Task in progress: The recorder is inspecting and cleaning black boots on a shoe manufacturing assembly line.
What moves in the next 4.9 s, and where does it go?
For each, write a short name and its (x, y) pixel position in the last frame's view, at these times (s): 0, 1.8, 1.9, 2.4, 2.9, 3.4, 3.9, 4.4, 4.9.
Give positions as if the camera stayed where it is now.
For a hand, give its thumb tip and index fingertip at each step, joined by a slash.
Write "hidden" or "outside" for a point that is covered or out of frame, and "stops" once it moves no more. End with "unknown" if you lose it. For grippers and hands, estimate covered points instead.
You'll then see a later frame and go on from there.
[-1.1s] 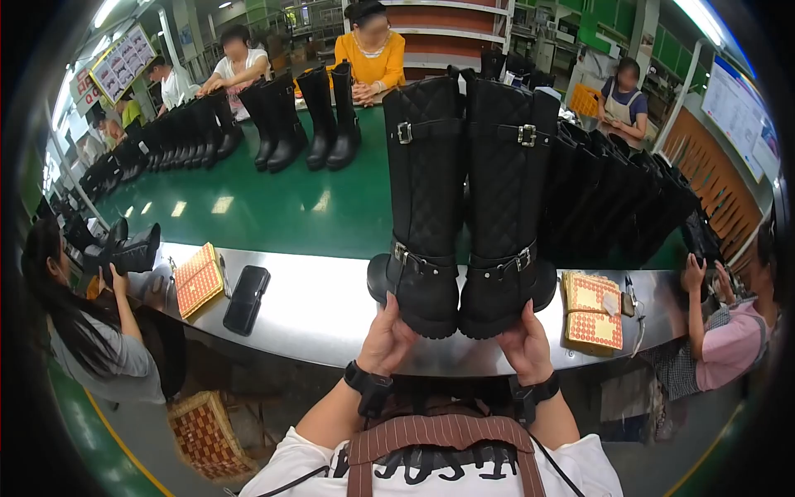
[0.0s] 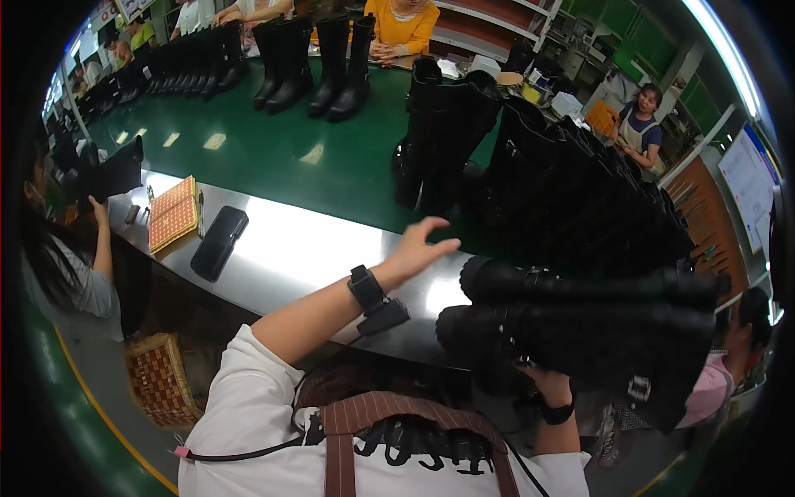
pair of black buckled boots: (578, 329) (541, 286) (535, 279) (419, 195) (409, 211) (428, 73) (416, 83) stops
pair of black buckled boots: (437, 137) (287, 110) (245, 98) stops
left hand: (456, 243)/(449, 228) (304, 169)/(289, 168) (342, 192)/(330, 190) (404, 281)/(391, 244) (390, 245)/(371, 223) (424, 104)/(413, 96) (417, 124)/(403, 110) (301, 109)/(288, 103) (296, 120)/(292, 107)
right hand: (506, 360)/(522, 329) (497, 328)/(512, 310) (493, 313)/(507, 297) (407, 299)/(425, 258) (411, 317)/(418, 266) (449, 286)/(448, 272) (452, 296)/(452, 287) (461, 295)/(463, 289) (469, 303)/(470, 295)

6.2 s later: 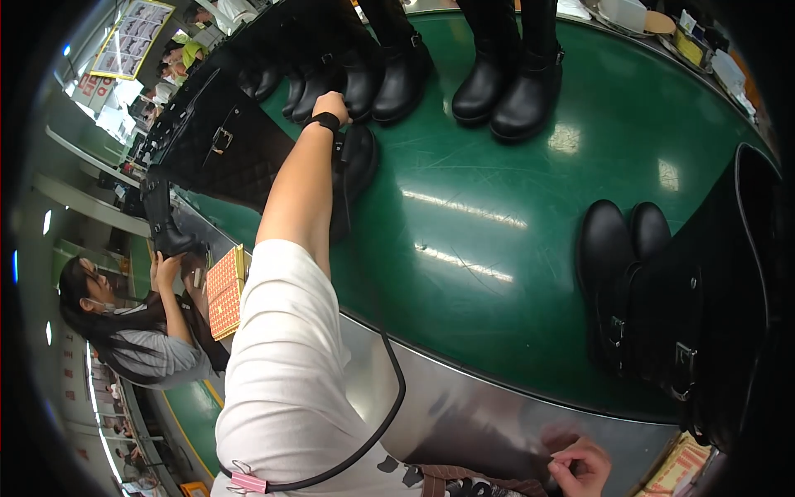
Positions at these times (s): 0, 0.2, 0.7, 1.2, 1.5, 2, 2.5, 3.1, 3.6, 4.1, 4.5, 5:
pair of black buckled boots: (677, 292) (677, 292) (677, 292) (677, 292) (677, 292) (677, 292) (677, 292) (677, 292) (677, 292) (695, 231) (536, 177) (307, 157)
black tall boot: (358, 62) (358, 62) (358, 62) (358, 40) (356, 48) (358, 50) (348, 54) (315, 57) stops
left hand: (349, 122)/(342, 104) (350, 117)/(341, 104) (371, 102)/(341, 101) (369, 63)/(338, 64) (354, 64)/(333, 68) (343, 66)/(341, 67) (348, 111)/(340, 103) (528, 286)/(536, 273) (563, 449)/(581, 414) (711, 292)/(675, 231) (523, 152)/(467, 136) (330, 176)/(309, 167)
right hand: (552, 464)/(557, 457) (551, 466)/(556, 458) (561, 468)/(566, 463) (567, 467)/(572, 462) (571, 468)/(577, 461) (572, 466)/(579, 459) (573, 467)/(578, 459) (573, 446)/(575, 436) (580, 428)/(580, 418) (580, 427)/(580, 416) (578, 429)/(578, 418) (578, 435)/(577, 427)

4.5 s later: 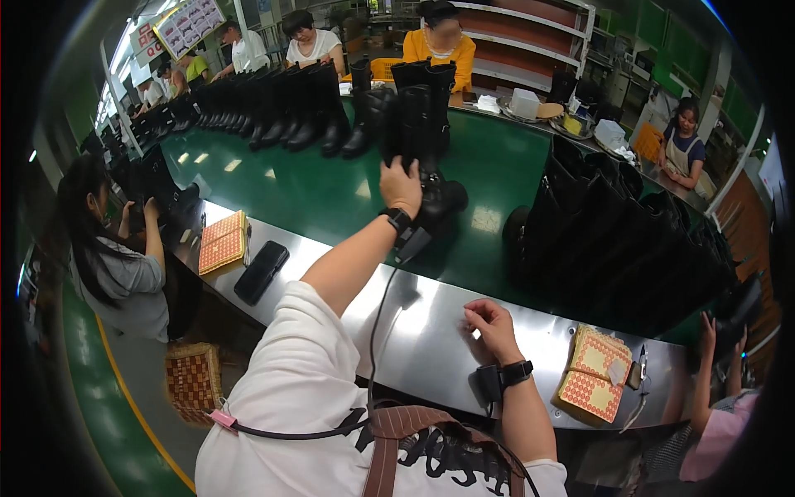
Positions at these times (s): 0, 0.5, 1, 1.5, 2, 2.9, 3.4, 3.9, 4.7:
pair of black buckled boots: (429, 87) (429, 87) (429, 87) (420, 105) (403, 112) stops
pair of black buckled boots: (420, 168) (320, 159) (308, 154) stops
left hand: (416, 160)/(397, 156) (327, 172)/(312, 169) (421, 190)/(407, 175) (418, 169)/(408, 146) (417, 202)/(412, 199) (358, 320)/(347, 295) (350, 310)/(341, 292) (351, 314)/(342, 294) (360, 307)/(351, 287)
right hand: (467, 312)/(465, 309) (468, 315)/(466, 313) (471, 319)/(470, 316) (471, 331)/(470, 325) (469, 329)/(469, 325) (477, 304)/(476, 302) (470, 303)/(469, 301) (468, 306)/(467, 303) (474, 305)/(476, 299)

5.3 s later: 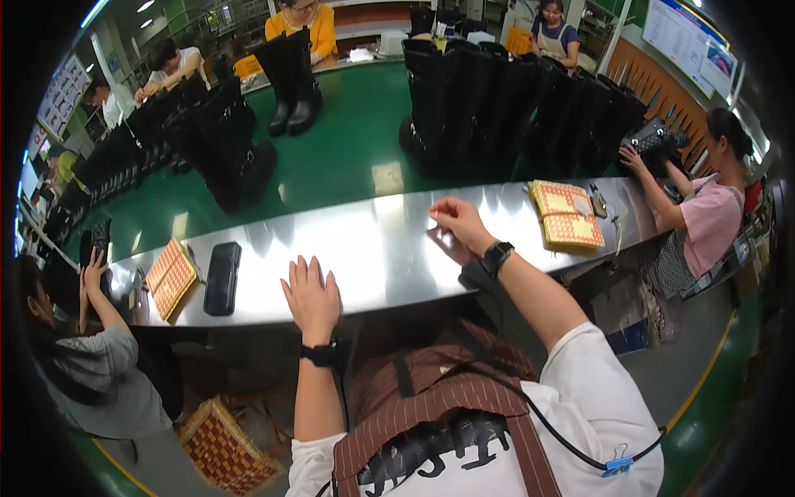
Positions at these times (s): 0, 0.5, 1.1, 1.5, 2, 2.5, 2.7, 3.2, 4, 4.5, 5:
black quilted tall boot: (422, 106) (422, 106) (421, 107) (419, 89) (400, 166) (347, 182) (357, 164) (348, 213) (345, 181) (317, 218) (302, 208)
black quilted tall boot: (460, 112) (460, 112) (459, 101) (472, 82) (476, 140) (530, 147) stops
left hand: (328, 276)/(312, 260) (329, 282)/(312, 264) (332, 282)/(315, 263) (343, 276)/(315, 254) (432, 235)/(374, 178) (389, 239)/(375, 228) (372, 212)/(299, 178) (399, 312)/(404, 253) (337, 162)/(312, 118) (395, 284)/(377, 264) (388, 273)/(376, 256)
right hand: (432, 216)/(431, 214) (437, 195)/(439, 181) (430, 136)/(444, 126) (438, 99)/(456, 106) (461, 223)/(454, 193) (524, 211)/(519, 180) (528, 228)/(525, 202) (387, 193)/(379, 154) (403, 190)/(410, 200) (398, 264)/(407, 273) (394, 234)/(401, 259)

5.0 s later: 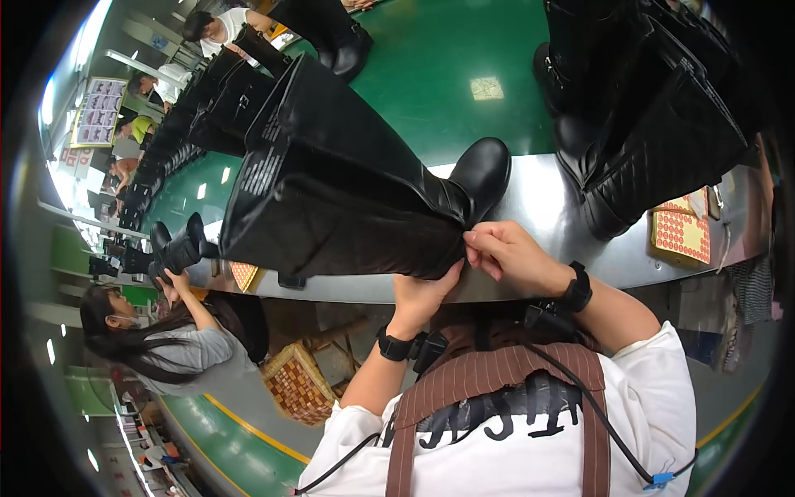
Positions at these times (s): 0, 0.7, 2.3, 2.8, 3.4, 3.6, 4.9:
black quilted tall boot: (360, 193) (380, 182) (402, 176) (394, 179) (398, 174) (392, 174) (362, 179)
black quilted tall boot: (658, 143) (658, 143) (658, 143) (658, 143) (658, 143) (658, 143) (677, 171)
left hand: (460, 265)/(448, 243) (462, 263)/(442, 238) (463, 261)/(441, 234) (463, 263)/(441, 235) (465, 263)/(445, 238) (464, 263)/(446, 239) (562, 239)/(541, 182)
right hand: (465, 235)/(471, 263) (446, 203)/(454, 237) (490, 183)/(494, 157) (422, 142)/(428, 122) (506, 247)/(484, 229) (473, 225)/(472, 193) (717, 267)/(745, 255)

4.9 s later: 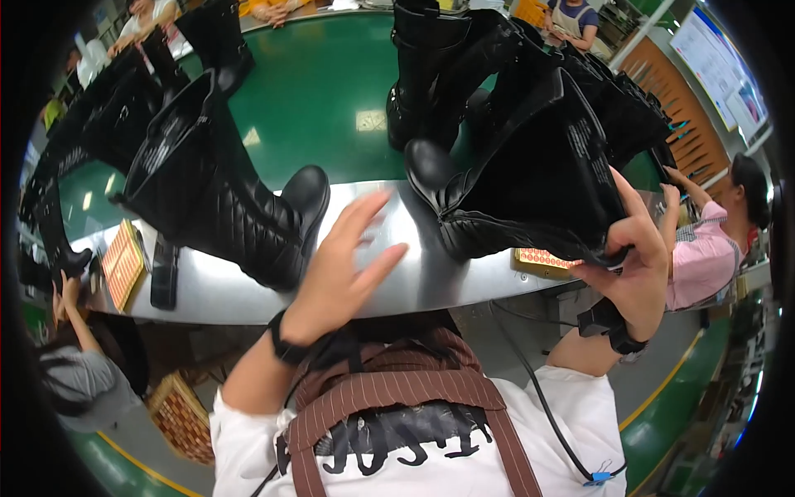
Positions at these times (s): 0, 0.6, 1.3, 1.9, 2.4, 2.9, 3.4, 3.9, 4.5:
black quilted tall boot: (224, 193) (224, 193) (224, 193) (224, 193) (227, 187) (394, 238) (402, 300) (354, 113) (356, 113)
black quilted tall boot: (528, 186) (529, 181) (514, 188) (515, 173) (487, 166) (502, 238) (468, 287) (467, 115) (453, 116)
left hand: (405, 254)/(386, 201) (471, 168)/(466, 145) (427, 249)/(421, 264) (447, 160)/(466, 206) (300, 267)/(282, 245) (375, 231)/(360, 202) (335, 217)/(376, 216) (318, 214)/(357, 199) (320, 220)/(338, 200)
right hand: (577, 267)/(608, 251) (589, 191)/(648, 174) (442, 273)/(451, 251) (441, 268)/(449, 244) (436, 261)/(436, 236) (424, 219)/(419, 195) (458, 214)/(432, 203) (489, 216)/(455, 205) (491, 217)/(466, 205)

